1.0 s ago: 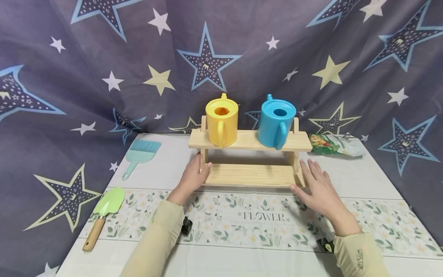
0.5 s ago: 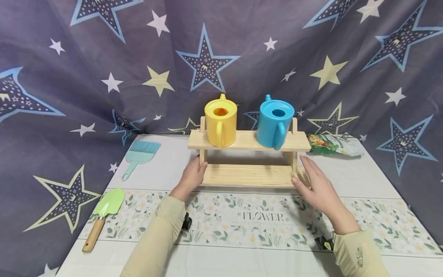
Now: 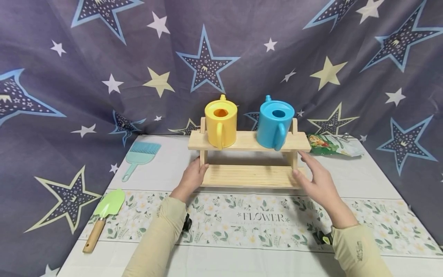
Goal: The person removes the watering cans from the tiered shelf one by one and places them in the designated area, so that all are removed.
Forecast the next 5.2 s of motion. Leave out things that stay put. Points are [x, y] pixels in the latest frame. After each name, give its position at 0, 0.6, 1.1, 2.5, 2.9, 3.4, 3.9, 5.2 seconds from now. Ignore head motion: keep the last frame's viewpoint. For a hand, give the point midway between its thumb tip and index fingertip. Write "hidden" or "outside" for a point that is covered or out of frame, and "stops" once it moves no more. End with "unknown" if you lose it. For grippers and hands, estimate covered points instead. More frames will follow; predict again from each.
blue watering can: [275, 125] [275, 125] [275, 125] [275, 125] [275, 125] [279, 127] [288, 128] [314, 133]
right hand: [291, 159] [289, 146] [283, 140] [272, 138] [273, 139] [278, 140] [288, 142] [315, 149]

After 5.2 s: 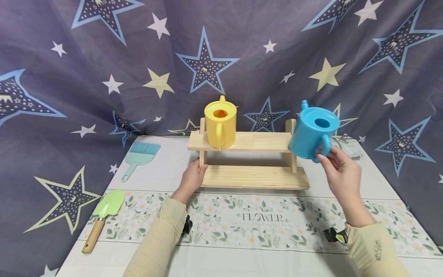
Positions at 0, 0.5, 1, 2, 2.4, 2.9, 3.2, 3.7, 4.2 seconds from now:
blue watering can: [313, 134] [324, 135] [336, 137] [345, 149] [346, 152] [341, 157] [338, 159] [333, 163] [329, 167]
right hand: [314, 150] [325, 152] [337, 155] [347, 164] [347, 167] [344, 172] [340, 174] [336, 177] [332, 179]

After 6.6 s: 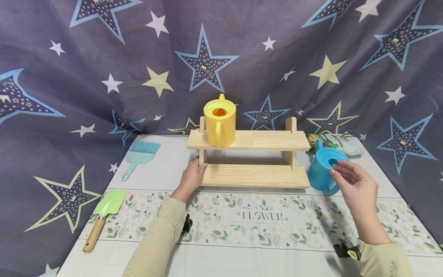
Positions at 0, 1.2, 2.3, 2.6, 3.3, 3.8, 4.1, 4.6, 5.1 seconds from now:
right hand: [329, 164] [293, 149] [264, 146] [256, 147] [236, 147] [223, 144] [218, 142] [212, 141] [212, 140]

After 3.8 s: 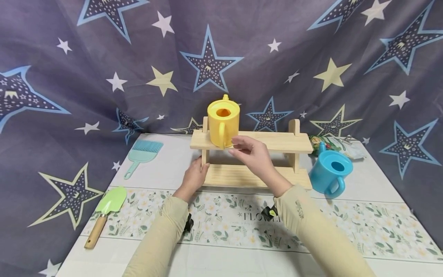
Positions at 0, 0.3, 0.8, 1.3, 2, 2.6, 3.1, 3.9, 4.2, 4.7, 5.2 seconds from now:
yellow watering can: [224, 123] [224, 123] [224, 123] [223, 123] [222, 124] [225, 126] [233, 127] [255, 130] [265, 132] [281, 134] [301, 136]
right hand: [226, 145] [221, 143] [215, 141] [215, 140] [221, 139] [226, 140] [235, 143] [257, 147] [267, 150] [284, 152] [303, 154]

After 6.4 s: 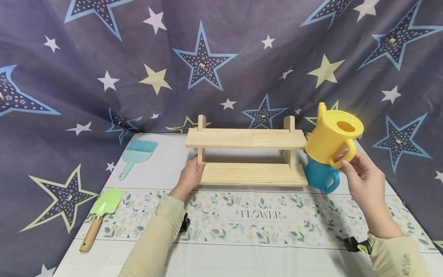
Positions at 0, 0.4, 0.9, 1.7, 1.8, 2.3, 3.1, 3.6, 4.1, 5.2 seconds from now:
yellow watering can: [334, 137] [347, 139] [367, 140] [380, 146] [379, 147] [375, 154] [363, 166] [361, 169] stops
right hand: [337, 156] [350, 157] [369, 158] [383, 163] [383, 164] [378, 171] [364, 181] [360, 185] stops

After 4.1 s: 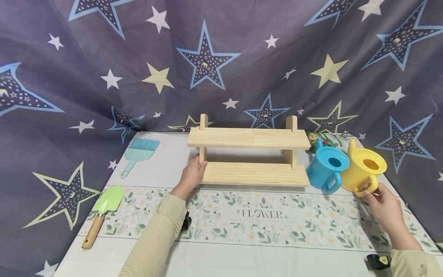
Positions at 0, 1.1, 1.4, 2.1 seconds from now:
right hand: [360, 189] [362, 189] [361, 190] [371, 198]

